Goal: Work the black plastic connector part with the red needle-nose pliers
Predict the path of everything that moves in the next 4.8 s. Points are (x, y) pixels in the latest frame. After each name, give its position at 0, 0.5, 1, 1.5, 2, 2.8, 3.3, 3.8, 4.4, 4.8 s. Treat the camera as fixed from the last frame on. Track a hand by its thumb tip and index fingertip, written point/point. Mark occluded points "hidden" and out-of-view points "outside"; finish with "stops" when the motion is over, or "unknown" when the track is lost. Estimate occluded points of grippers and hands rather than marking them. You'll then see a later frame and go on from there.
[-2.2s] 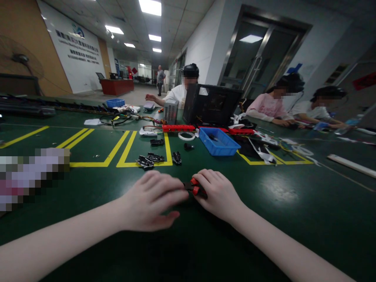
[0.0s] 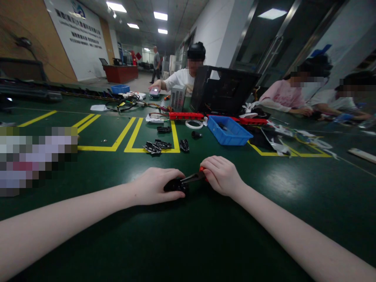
red-handled needle-nose pliers: (200, 175) (195, 175) (194, 177) (193, 177) (193, 179) (193, 179) (193, 180) (195, 179) stops
right hand: (203, 168)/(200, 170) (197, 169)/(198, 173) (195, 173)/(196, 173) (193, 173)/(197, 174) (190, 176)/(198, 179) (192, 173)/(197, 178) (192, 173)/(198, 179) (188, 181)/(198, 178) (196, 180)/(199, 177) (197, 178)/(197, 173)

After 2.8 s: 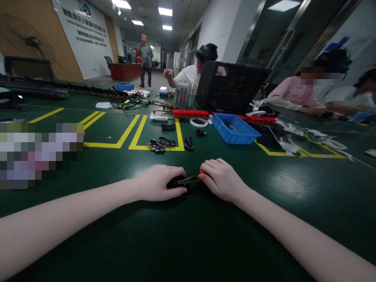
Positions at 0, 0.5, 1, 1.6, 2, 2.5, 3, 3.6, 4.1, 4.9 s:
left hand: (186, 191)/(185, 183) (184, 192)/(188, 179) (186, 193)/(190, 181) (187, 198)/(191, 186) (187, 197)/(192, 184) (187, 194)/(193, 182) (187, 195)/(192, 184) (187, 193)/(194, 179) (187, 195)/(193, 182) (188, 195)/(191, 185)
right hand: (198, 172)/(203, 178) (197, 172)/(203, 178) (193, 180)/(204, 178) (202, 180)/(204, 176) stops

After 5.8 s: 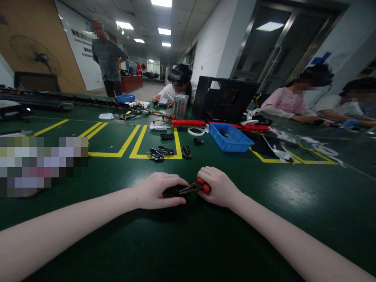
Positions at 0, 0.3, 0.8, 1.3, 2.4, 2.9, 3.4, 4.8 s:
left hand: (185, 201)/(190, 189) (185, 201)/(190, 190) (185, 198)/(188, 188) (184, 200)/(189, 182) (183, 201)/(182, 193) (184, 201)/(182, 192) stops

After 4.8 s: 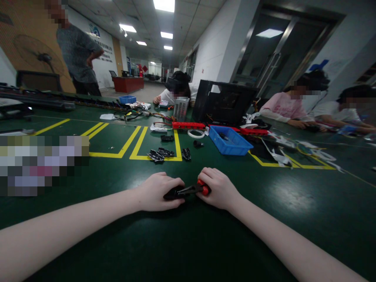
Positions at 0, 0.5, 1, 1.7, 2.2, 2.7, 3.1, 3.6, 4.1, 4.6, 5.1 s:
left hand: (182, 201)/(183, 192) (185, 204)/(179, 195) (185, 204)/(179, 194) (184, 204)/(181, 194) (184, 205)/(181, 195) (183, 204)/(184, 193) (184, 205)/(184, 194) (184, 205)/(186, 193) (183, 204)/(186, 187) (181, 201)/(174, 193) (182, 198)/(174, 193)
right hand: (197, 188)/(199, 184) (197, 189)/(198, 184) (194, 188)/(199, 181) (198, 181)/(200, 185) (198, 182)/(199, 185) (197, 183)/(199, 186) (198, 182)/(199, 184) (199, 181)/(200, 186) (198, 182)/(199, 186) (197, 180)/(200, 184) (199, 176)/(201, 182)

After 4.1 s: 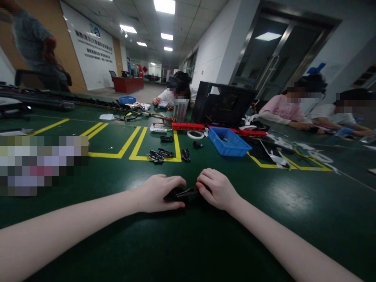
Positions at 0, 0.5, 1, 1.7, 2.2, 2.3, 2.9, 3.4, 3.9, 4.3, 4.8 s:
red-handled needle-nose pliers: (196, 189) (196, 188) (196, 184) (195, 185) (194, 184) (194, 184) (202, 182) (198, 178) (199, 182) stops
black plastic connector part: (175, 195) (174, 191) (174, 189) (174, 188) (173, 186) (173, 187) (173, 184) (172, 185) (173, 183) stops
left hand: (183, 204)/(185, 188) (181, 202)/(173, 194) (181, 199)/(173, 194) (182, 199)/(178, 193) (182, 196)/(176, 192) (181, 196)/(175, 192) (181, 193)/(175, 189) (180, 193)/(179, 189) (181, 191)/(179, 187) (180, 192)/(178, 187) (178, 189)/(179, 183)
right hand: (197, 182)/(198, 187) (197, 181)/(199, 184) (198, 177)/(200, 182) (196, 180)/(199, 184) (194, 182)/(195, 183) (194, 187)/(192, 180) (202, 187)/(204, 176) (198, 184)/(198, 165) (197, 186)/(201, 175) (197, 188)/(199, 179) (197, 189)/(201, 181)

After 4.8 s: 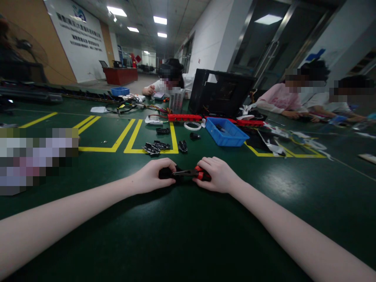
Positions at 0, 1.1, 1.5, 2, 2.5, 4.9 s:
black plastic connector part: (170, 173) (169, 172) (169, 174) (170, 174) (170, 176) (172, 184)
right hand: (195, 179)/(199, 172) (196, 178)/(199, 171) (197, 178)/(200, 173) (197, 179)/(200, 174) (196, 180)/(199, 173) (194, 180)/(193, 163)

